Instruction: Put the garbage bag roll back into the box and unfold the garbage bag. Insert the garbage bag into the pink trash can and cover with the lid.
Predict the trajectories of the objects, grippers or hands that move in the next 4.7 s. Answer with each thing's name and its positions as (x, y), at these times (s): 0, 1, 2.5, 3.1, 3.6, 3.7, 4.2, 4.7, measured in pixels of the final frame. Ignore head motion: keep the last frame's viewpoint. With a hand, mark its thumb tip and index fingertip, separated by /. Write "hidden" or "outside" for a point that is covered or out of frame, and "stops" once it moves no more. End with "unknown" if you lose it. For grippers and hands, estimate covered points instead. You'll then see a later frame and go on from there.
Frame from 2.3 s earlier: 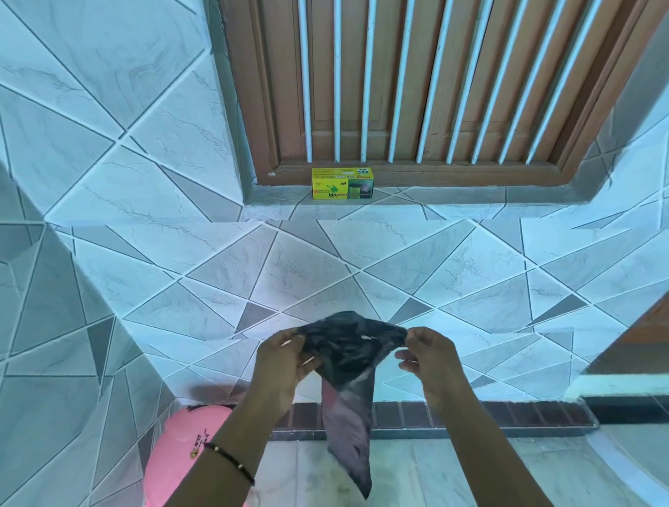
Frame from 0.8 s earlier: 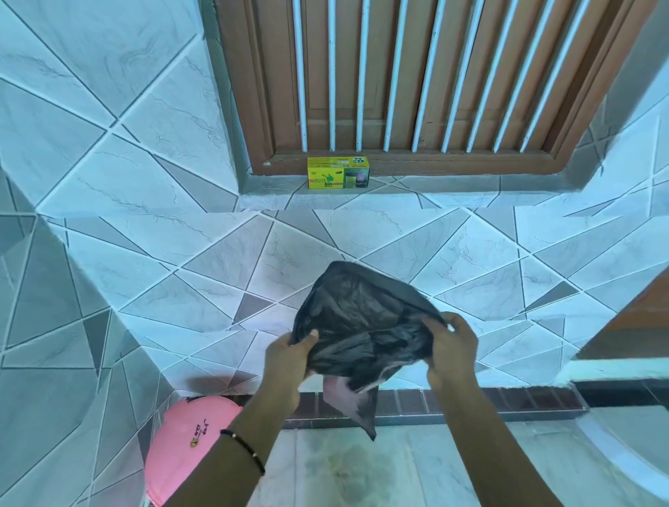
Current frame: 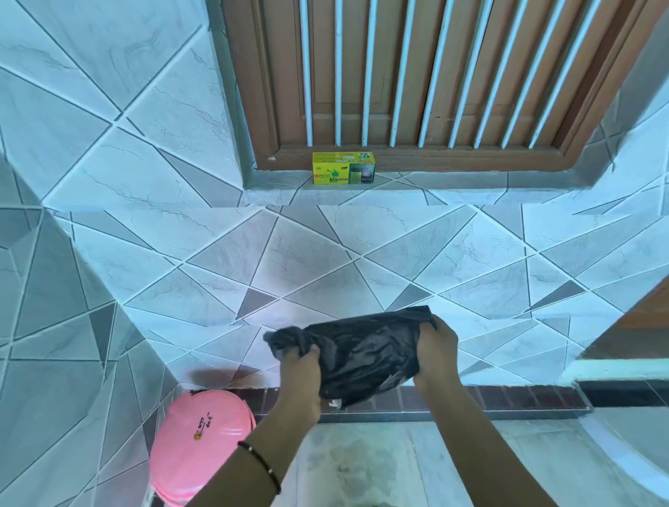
black garbage bag: (361, 355) (343, 360) (345, 338) (342, 294) (336, 373) (332, 335) (307, 391) (195, 415)
left hand: (317, 346)/(320, 342) (284, 321)/(287, 322) (246, 329)/(260, 317) (244, 272)/(229, 247) (244, 364)/(235, 351) (253, 332)/(230, 320) (198, 414)/(185, 405) (41, 455)/(35, 427)
right hand: (414, 330)/(401, 321) (395, 325)/(388, 319) (449, 315)/(434, 310) (447, 259)/(435, 250) (433, 337)/(430, 334) (425, 294)/(427, 288) (416, 349)/(416, 346) (303, 346)/(291, 337)

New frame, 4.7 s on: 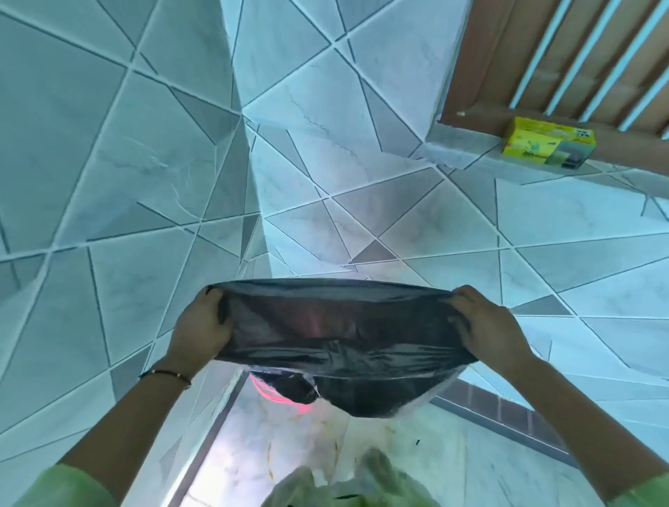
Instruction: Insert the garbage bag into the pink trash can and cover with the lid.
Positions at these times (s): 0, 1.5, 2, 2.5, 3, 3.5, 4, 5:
black garbage bag: (343, 340) (293, 344) (288, 329) (285, 321) (285, 342) (286, 343) (292, 356) (292, 347)
left hand: (230, 319)/(227, 296) (190, 358)/(189, 301) (208, 334)/(214, 297) (218, 355)/(222, 323) (240, 382)/(237, 357) (248, 372)/(248, 357) (259, 398)/(251, 379) (256, 319)/(253, 326)
right hand: (454, 321)/(443, 307) (396, 329)/(377, 294) (354, 314)/(340, 280) (346, 326)/(338, 300) (335, 341)/(329, 330) (340, 342)/(328, 337) (341, 359)/(330, 352) (316, 314)/(310, 303)

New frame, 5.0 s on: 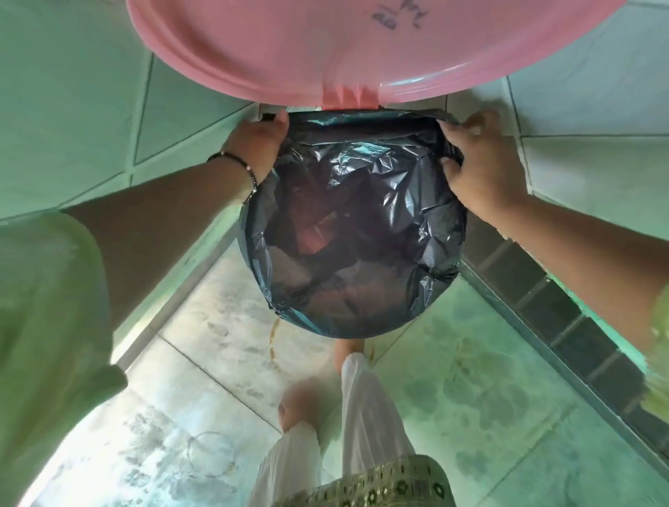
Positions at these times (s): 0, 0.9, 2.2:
black garbage bag: (353, 222) (351, 233) (221, 261)
pink trash can lid: (371, 37) (371, 37) (355, 236)
left hand: (276, 112)/(270, 125) (241, 265)/(228, 263) (291, 300)/(241, 258)
right hand: (448, 158)/(443, 116) (456, 306)/(446, 285) (426, 310)/(453, 266)

